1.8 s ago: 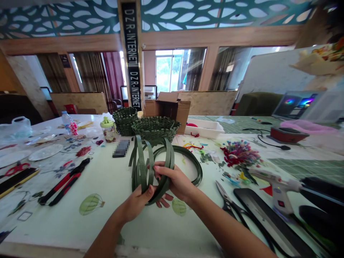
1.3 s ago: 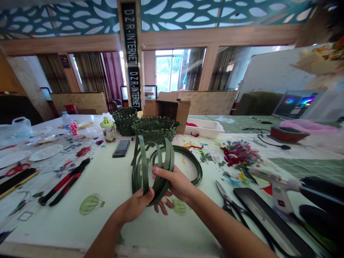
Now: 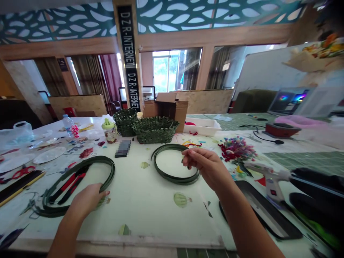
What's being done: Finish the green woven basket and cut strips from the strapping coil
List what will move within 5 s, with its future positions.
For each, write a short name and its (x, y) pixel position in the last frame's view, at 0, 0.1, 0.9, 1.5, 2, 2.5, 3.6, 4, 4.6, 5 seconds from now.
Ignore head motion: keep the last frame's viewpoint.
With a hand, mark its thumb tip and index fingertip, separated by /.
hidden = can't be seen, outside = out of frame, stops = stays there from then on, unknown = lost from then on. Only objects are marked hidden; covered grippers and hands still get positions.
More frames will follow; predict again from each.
green strapping strip: hidden hidden hidden (117, 185) (166, 190) (167, 232) (168, 194) (159, 178) (180, 163) (178, 160)
green strapping strip: hidden hidden hidden hidden hidden hidden hidden (178, 169) (207, 176) (183, 167)
right hand: (187, 151)/(181, 155) (189, 152)/(183, 155) (176, 173)/(175, 173) (183, 162)/(174, 158) (185, 164)/(182, 160) (166, 146)/(164, 149) (188, 183)/(186, 180) (192, 172)/(190, 174) (164, 169)/(163, 173) (162, 178)/(159, 179)

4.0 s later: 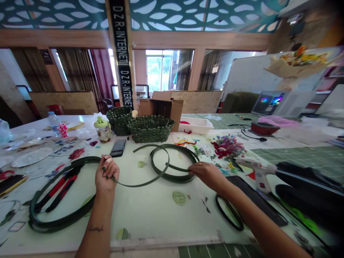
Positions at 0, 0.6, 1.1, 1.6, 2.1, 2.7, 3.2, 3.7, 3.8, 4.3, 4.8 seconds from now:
green strapping strip: (158, 177) (181, 162) (178, 158) (169, 157) (179, 161) (157, 175) (96, 181) hidden hidden hidden hidden
green strapping strip: (176, 168) (211, 173) (183, 166) (172, 164) (180, 168) (185, 157) (184, 160) (178, 160) (178, 163) (167, 175) (166, 181)
left hand: (105, 157)/(104, 158) (147, 161)/(148, 161) (146, 162)/(150, 160) (150, 166)/(158, 163) (142, 160)/(147, 163) (105, 158)/(105, 158) (24, 197)/(23, 189) (90, 182)/(84, 171) (139, 184)/(138, 171) (115, 153)/(112, 158) (106, 158)/(101, 166)
right hand: (191, 170)/(188, 172) (167, 168)/(165, 173) (162, 177)/(159, 178) (164, 177)/(160, 178) (163, 179)/(160, 182) (175, 170)/(172, 167) (170, 175)/(166, 171) (161, 189)/(155, 185) (159, 190)/(153, 187) (178, 178)/(177, 174) (181, 163)/(179, 167)

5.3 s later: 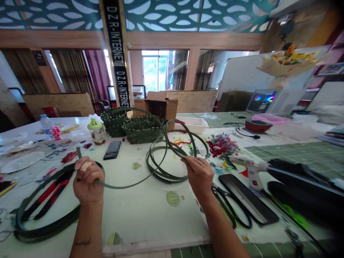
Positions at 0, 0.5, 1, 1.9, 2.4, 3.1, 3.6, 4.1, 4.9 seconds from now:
small green strapping coil: (169, 162) (172, 162) (172, 162) (174, 156) (183, 153) (172, 166) (174, 162) (179, 156) (168, 168)
green strapping strip: (149, 176) (143, 176) (145, 176) (144, 177) (145, 172) (134, 151) (124, 154) (151, 176) (154, 186)
green strapping strip: hidden hidden hidden hidden hidden hidden (178, 187) (174, 209) (173, 211)
left hand: (81, 162)/(76, 168) (74, 167)/(70, 171) (77, 165)/(72, 170) (81, 162)/(79, 168) (109, 157)/(111, 161) (149, 170)/(142, 160) (144, 167)/(146, 161) (127, 164)/(131, 163) (128, 167)/(129, 166)
right hand: (185, 158)/(182, 157) (180, 165)/(177, 164) (183, 165)/(181, 165) (170, 166)/(170, 166) (181, 148)/(186, 151) (142, 162)/(150, 154) (159, 160)/(147, 152) (166, 133)/(161, 133) (153, 186)/(152, 180)

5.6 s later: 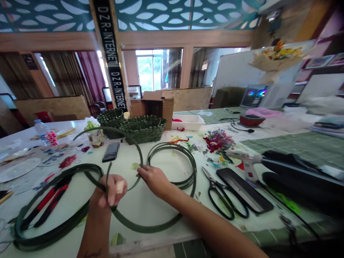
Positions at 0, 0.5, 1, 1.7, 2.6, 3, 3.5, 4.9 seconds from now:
small green strapping coil: (171, 166) (171, 166) (171, 166) (171, 166) (171, 166) (171, 166) (171, 166) (157, 183)
green strapping strip: (140, 153) (192, 179) (176, 176) (182, 179) (194, 192) (195, 193) (187, 195) (98, 220)
green strapping strip: (156, 229) (190, 214) (200, 186) (196, 190) (198, 191) (199, 193) (192, 192) (91, 222)
left hand: (101, 201)/(108, 203) (147, 167)/(149, 173) (149, 169)/(152, 173) (149, 173)/(156, 187) (151, 169)/(154, 167) (152, 169)/(154, 172) (132, 162)/(134, 162) (90, 165)/(91, 160)
right hand: (139, 175)/(140, 174) (182, 193)/(184, 199) (173, 192)/(165, 190) (175, 199)/(167, 200) (173, 202)/(169, 200) (171, 202)/(172, 206) (156, 202)/(160, 202) (142, 229)/(143, 225)

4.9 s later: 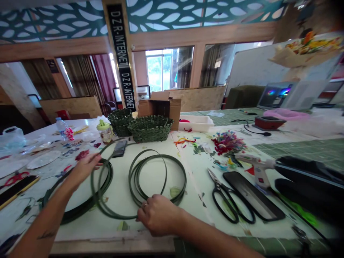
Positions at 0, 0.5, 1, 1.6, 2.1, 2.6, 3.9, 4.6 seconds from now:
small green strapping coil: (160, 180) (163, 180) (167, 179) stops
green strapping strip: (106, 208) (126, 186) (144, 166) (145, 157) (144, 158) (149, 153) (148, 152) (162, 153)
green strapping strip: (101, 209) (120, 187) (138, 167) (139, 158) (137, 158) (144, 156) (146, 149) (147, 153)
black-handled scissors: (226, 194) (226, 194) (226, 194) (224, 194) (225, 199) (173, 194) (221, 191) (227, 193)
left hand: (102, 159)/(102, 155) (182, 185)/(181, 187) (177, 182)/(179, 194) (147, 176)/(151, 180) (148, 175)/(153, 180) (152, 166)/(156, 176) (129, 162)/(133, 162) (156, 193)/(154, 188)

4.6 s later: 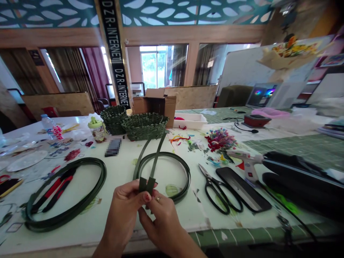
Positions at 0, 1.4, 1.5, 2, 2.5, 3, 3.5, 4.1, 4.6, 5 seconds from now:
green strapping strip: (159, 150) (143, 178) (146, 166) (126, 153) (131, 163) (185, 201) (131, 144) (157, 154) (165, 166) (165, 167)
green strapping strip: hidden hidden hidden hidden (169, 150) (180, 161) (169, 190) (130, 183) (169, 170) (169, 171)
left hand: (153, 193)/(150, 187) (99, 178)/(91, 163) (163, 203)/(160, 175) (154, 191)/(160, 184) (168, 202)/(167, 198) (140, 176)/(143, 172) (138, 176)/(145, 178) (154, 180)/(163, 178) (152, 184)/(162, 184) (154, 184)/(167, 183)
right hand: (142, 206)/(137, 205) (170, 203)/(164, 203) (166, 208)/(159, 208) (181, 157)/(185, 160) (189, 155)/(188, 159) (210, 213)/(200, 208) (172, 183)/(170, 188) (167, 184)/(163, 183) (166, 189)/(165, 191) (164, 189)/(161, 186)

